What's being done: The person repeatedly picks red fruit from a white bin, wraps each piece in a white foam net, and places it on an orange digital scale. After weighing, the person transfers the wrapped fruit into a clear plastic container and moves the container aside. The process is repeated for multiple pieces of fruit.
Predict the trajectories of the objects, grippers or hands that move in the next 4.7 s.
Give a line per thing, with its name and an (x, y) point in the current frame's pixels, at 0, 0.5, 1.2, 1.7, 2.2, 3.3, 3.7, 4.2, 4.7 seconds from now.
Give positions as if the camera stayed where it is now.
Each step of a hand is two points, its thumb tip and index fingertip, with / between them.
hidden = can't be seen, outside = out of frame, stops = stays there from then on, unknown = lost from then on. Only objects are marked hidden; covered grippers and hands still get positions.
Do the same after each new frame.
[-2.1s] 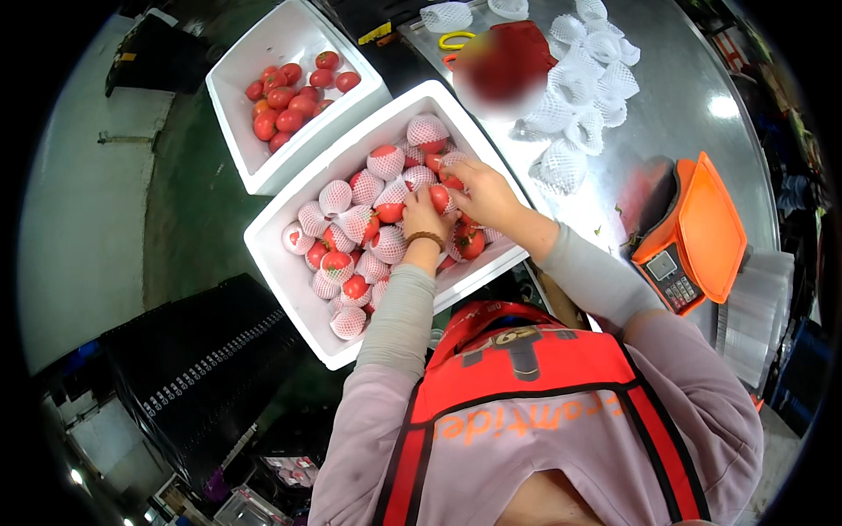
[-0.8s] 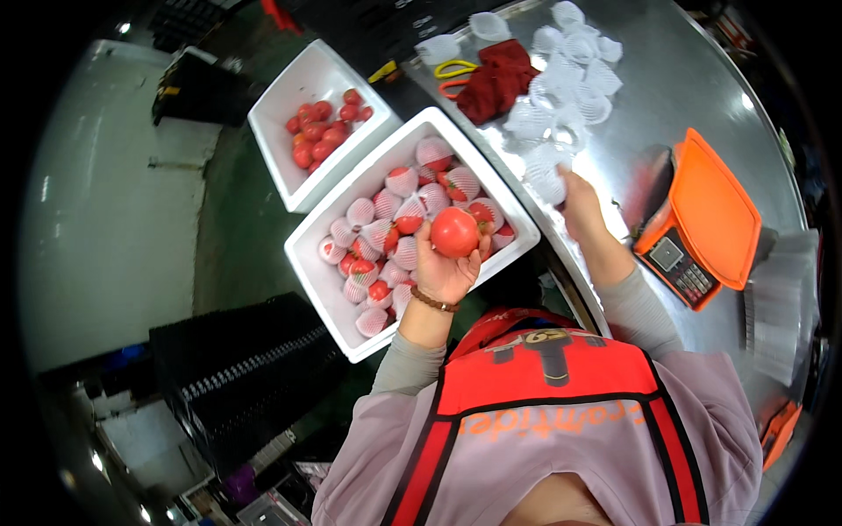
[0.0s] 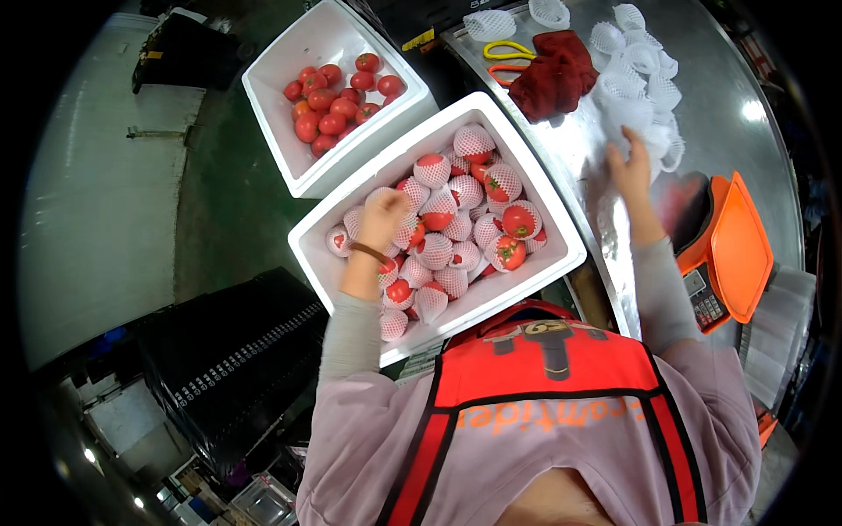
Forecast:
pile of white foam nets: (637, 89) (648, 104) stops
red tomato: hidden (442, 206) (540, 235) (559, 252) (580, 254) (677, 294) (759, 256) (750, 251) (758, 259)
white foam net: hidden (444, 197) (556, 211) (608, 252) (607, 244) (679, 293) (760, 254) (750, 250) (758, 259)
tomato in foam net: hidden hidden hidden hidden hidden hidden (397, 278) (381, 270) (559, 271)
left hand: (403, 204)/(402, 193) (445, 217)/(438, 196) (525, 232)/(531, 202) (522, 235)/(560, 217) (561, 234)/(571, 218) (644, 306)/(665, 264) (563, 263)/(555, 230) (395, 267)/(364, 255) (532, 270)/(489, 218)
right hand: (610, 146)/(620, 129) (563, 190)/(563, 187) (569, 219)/(568, 208) (615, 221)/(599, 222) (609, 254)/(614, 240) (665, 313)/(674, 244) (752, 243)/(770, 242) (742, 234)/(763, 231) (535, 258)/(531, 231)

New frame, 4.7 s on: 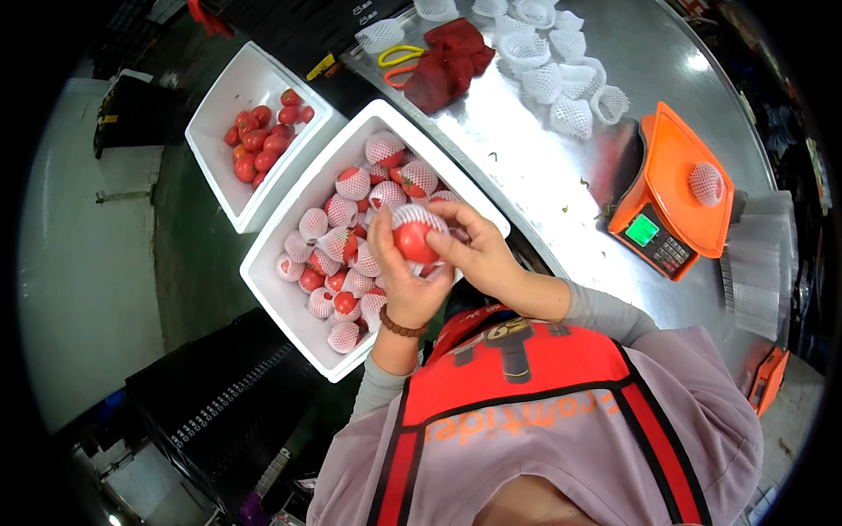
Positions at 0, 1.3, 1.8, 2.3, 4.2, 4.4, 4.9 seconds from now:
tomato in foam net: (418, 235) (473, 213) (533, 213) (686, 152) (685, 162) stops
tomato in foam net: hidden hidden hidden hidden (498, 213) (529, 219) (700, 209)
left hand: (443, 252)/(379, 210) (473, 210)/(453, 189) (501, 213)/(501, 206) (393, 252)/(379, 243) (474, 212)/(501, 198) (510, 219)/(526, 199) (537, 252)/(532, 227)
right hand: (436, 238)/(431, 214) (486, 228)/(481, 194) (508, 232)/(520, 192) (680, 152)/(695, 136) (512, 258)/(514, 241) (561, 248)/(578, 207) (686, 210)/(710, 197)

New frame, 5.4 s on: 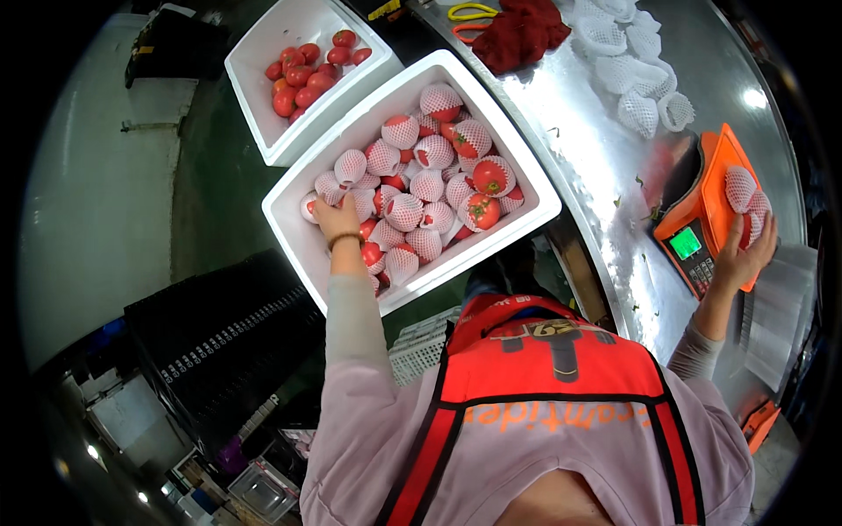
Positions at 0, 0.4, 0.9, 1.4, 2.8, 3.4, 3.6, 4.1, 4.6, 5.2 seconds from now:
tomato in foam net: (359, 203) (355, 202) (467, 201) (508, 185) (554, 172) (738, 226) (736, 206) (736, 213) stops
left hand: (351, 194)/(329, 194) (373, 197)/(340, 209) (470, 233)/(445, 179) (504, 205)/(483, 152) (530, 178)/(545, 150) (601, 227)/(598, 190) (534, 235)/(529, 216) (419, 264)/(393, 249) (358, 207)/(333, 201) (332, 213)/(308, 203)
right hand: (741, 213)/(767, 209) (568, 214)/(576, 184) (491, 177)/(476, 172) (524, 208)/(526, 166) (575, 253)/(593, 215) (716, 222)/(737, 203) (722, 206)/(740, 187) (598, 194)/(603, 165) (518, 230)/(513, 208) (520, 219)/(515, 199)

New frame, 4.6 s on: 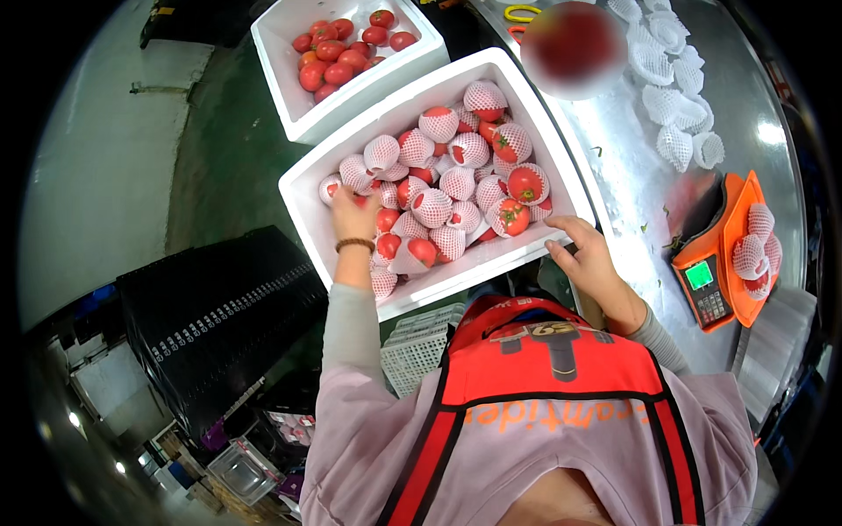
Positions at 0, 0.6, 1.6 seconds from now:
tomato in foam net: (331, 189) (331, 186) (513, 201)
left hand: (383, 197)/(355, 188) (350, 199)/(326, 186) (480, 195)/(492, 172)
right hand: (553, 244)/(551, 221) (555, 233)/(553, 212) (544, 205)/(531, 180)

